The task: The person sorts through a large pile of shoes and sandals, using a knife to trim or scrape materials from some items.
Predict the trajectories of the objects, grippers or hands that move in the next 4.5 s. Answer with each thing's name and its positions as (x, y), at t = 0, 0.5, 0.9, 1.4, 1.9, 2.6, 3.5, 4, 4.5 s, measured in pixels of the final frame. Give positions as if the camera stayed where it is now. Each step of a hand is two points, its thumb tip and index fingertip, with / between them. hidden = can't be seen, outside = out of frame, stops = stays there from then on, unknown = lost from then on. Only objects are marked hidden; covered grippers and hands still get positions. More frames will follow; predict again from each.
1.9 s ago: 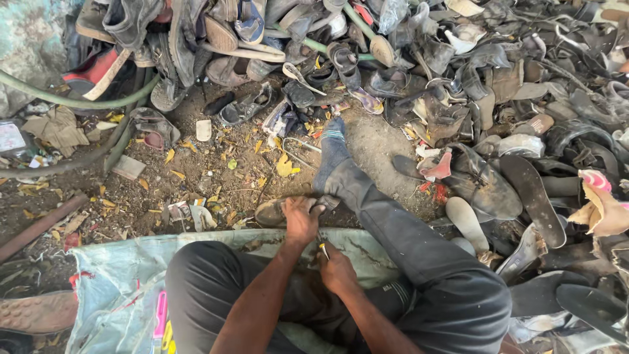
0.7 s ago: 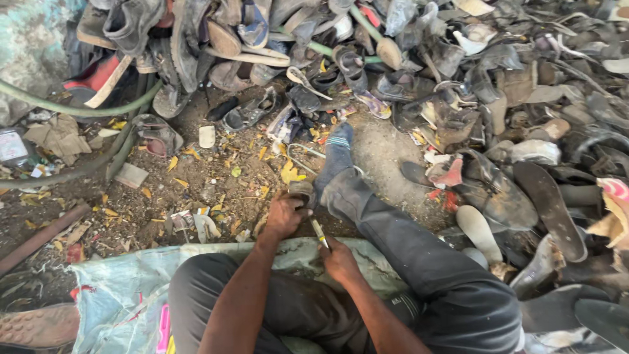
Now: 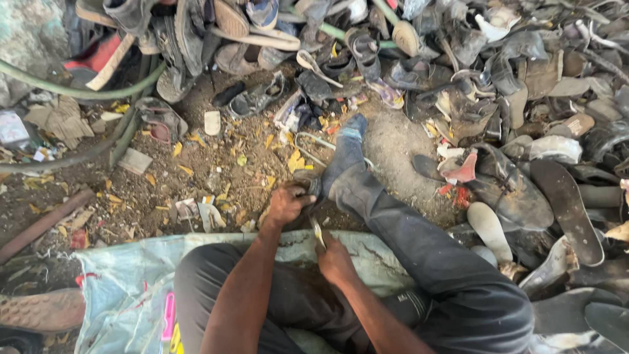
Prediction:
yellow-handled knife: (317, 232) (311, 240) (299, 248) (301, 254) (326, 247) (318, 246) (339, 248) (342, 246) (339, 257)
brown leather shoe: (301, 197) (303, 192) (302, 192) (307, 197) (310, 195) (302, 191) (316, 197) (318, 196) (318, 202)
dark brown shoe sole: (299, 200) (301, 195) (300, 195) (305, 200) (307, 196) (299, 192) (311, 197) (313, 197) (314, 202)
left hand: (315, 199)/(307, 190) (313, 195)/(305, 189) (312, 192)/(304, 184) (319, 199)/(313, 194) (325, 204)/(297, 181) (317, 191)/(296, 184) (336, 203)/(298, 176) (341, 210)/(306, 189) (333, 211)/(309, 197)
right hand: (318, 246)/(320, 236) (310, 253)/(311, 253) (300, 256)/(300, 248) (300, 268)/(301, 271) (324, 254)/(323, 253) (319, 261)/(323, 268) (338, 269)/(339, 270) (340, 262)/(341, 268) (336, 270)/(336, 272)

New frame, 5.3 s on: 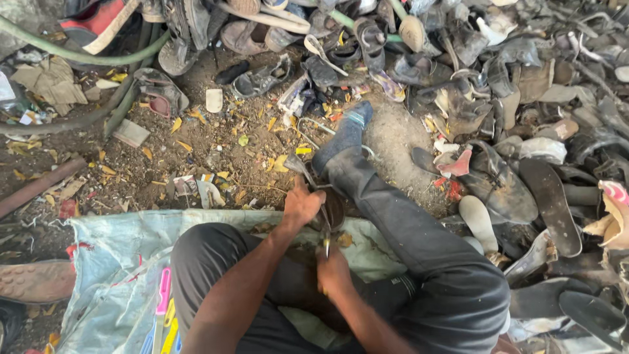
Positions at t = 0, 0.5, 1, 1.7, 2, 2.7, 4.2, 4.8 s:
yellow-handled knife: (326, 242) (319, 234) (322, 187) (315, 202) (322, 211) hidden (347, 197) (331, 216)
brown leather shoe: (322, 197) (316, 198) (307, 192) (298, 185) (300, 187) (298, 191) (265, 200) (271, 206)
dark brown shoe sole: (307, 187) (295, 201) (287, 197) (286, 196) (287, 198) (281, 199) (92, 205) hidden
left hand: (321, 196)/(302, 183) (284, 220)/(290, 212) (293, 185)/(277, 191) (290, 190)/(277, 193) (291, 191)/(276, 194) (287, 191)/(272, 197) (119, 245)/(123, 226) (261, 187)/(245, 182)
right hand: (321, 252)/(322, 252) (311, 245)/(316, 245) (339, 210)/(340, 194) (319, 211)/(317, 194) (327, 221)/(325, 206) (320, 222)/(320, 216) (351, 232)/(355, 216) (331, 239)/(336, 231)

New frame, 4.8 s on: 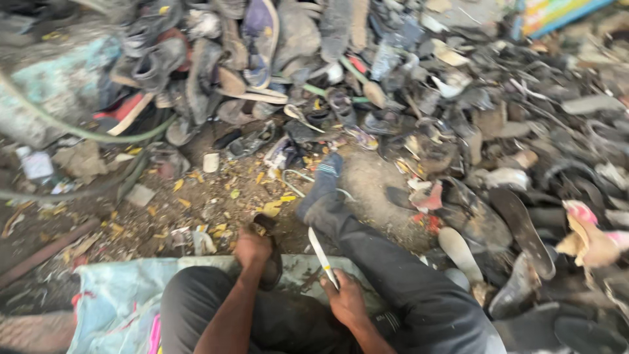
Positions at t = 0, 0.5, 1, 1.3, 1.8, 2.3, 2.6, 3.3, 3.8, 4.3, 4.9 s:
yellow-handled knife: (322, 258) (319, 248) (311, 256) (310, 265) (310, 251) (321, 268) (307, 245) (308, 250) stops
brown leather shoe: (267, 251) (540, 179) hidden hidden hidden (558, 206) stops
small purple and white shoe: (280, 154) (280, 154) (280, 154) (279, 140) (276, 210) (281, 218) (294, 228) (308, 230) (267, 215) (233, 200) (286, 235)
small tan shoe sole: hidden hidden hidden hidden hidden hidden hidden (313, 239) (295, 253) (341, 291) hidden
left hand: (261, 236)/(247, 231) (435, 252)/(430, 217) (293, 170)/(278, 156) (274, 154)/(268, 139) (282, 217)/(266, 196) (278, 211)/(275, 209) (291, 222)/(288, 215) (315, 237)/(313, 223) (264, 208)/(265, 215) (215, 194)/(223, 198) (279, 212)/(285, 220)
right hand: (322, 280)/(328, 273) (323, 277)/(329, 272) (318, 285)/(323, 278) (318, 291)/(322, 283) (316, 273)/(321, 268) (323, 281)/(325, 270) (321, 240)/(320, 248) (319, 234)/(314, 244) (310, 261)/(309, 269) (359, 292)/(356, 297) (294, 261)/(306, 242)

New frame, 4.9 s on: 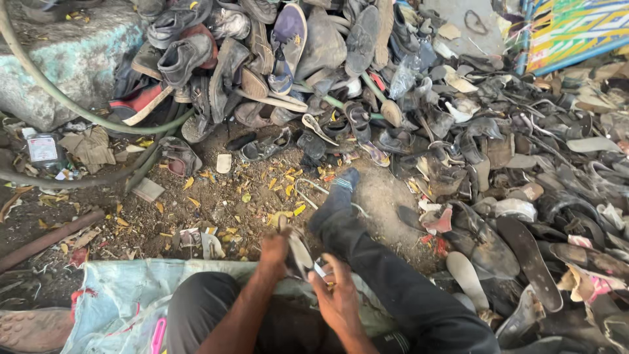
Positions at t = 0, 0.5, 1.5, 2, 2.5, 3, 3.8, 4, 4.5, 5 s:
yellow-handled knife: (320, 271) (320, 271) (328, 261) hidden hidden hidden (332, 282) stops
small purple and white shoe: (298, 251) (553, 247) hidden hidden hidden hidden hidden hidden hidden hidden
small black shoe: (313, 146) (313, 146) (288, 178) (303, 245) (309, 232) (309, 229) (295, 240) (304, 239) (275, 229) (285, 231)
small dark shoe sole: hidden hidden hidden hidden hidden hidden hidden (311, 247) (298, 258) (376, 286)
left hand: (288, 225)/(292, 233) (287, 213)/(290, 215) (282, 182)/(270, 181) (308, 252)/(298, 228) (313, 238)/(305, 218) (310, 237)/(299, 221) (298, 224)/(297, 216) (309, 236)/(299, 219) (265, 209)/(264, 222) (256, 203)/(256, 215)
right hand: (308, 281)/(320, 261) (471, 266)/(454, 256) (326, 296)/(334, 288) (306, 258)/(309, 239) (313, 239)/(311, 228) (319, 224)/(314, 228) (307, 235)/(304, 233) (313, 239)/(308, 239) (309, 266)/(304, 269) (381, 306)/(381, 304)

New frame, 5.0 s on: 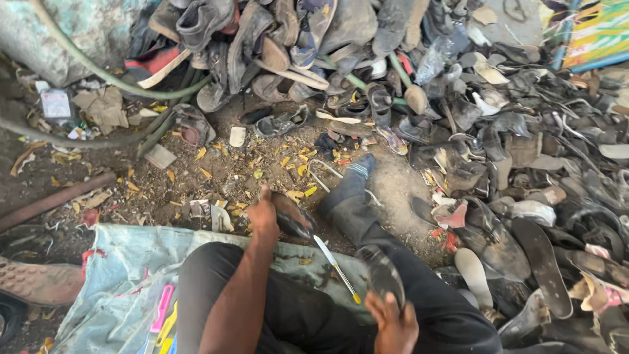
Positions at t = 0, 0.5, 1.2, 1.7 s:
yellow-handled knife: (336, 268) (336, 268) (336, 268) (318, 245)
small black shoe: (291, 214) (306, 236) hidden hidden
gray shoe with pink lining: (194, 125) (194, 125) (194, 125) (184, 97)
left hand: (264, 183)/(263, 195) (288, 204)/(294, 208) (208, 133)/(203, 137) (197, 108)/(190, 115)
right hand: (386, 295)/(384, 294) (317, 259)/(330, 240) (334, 285)/(339, 276) (327, 280)/(333, 268)

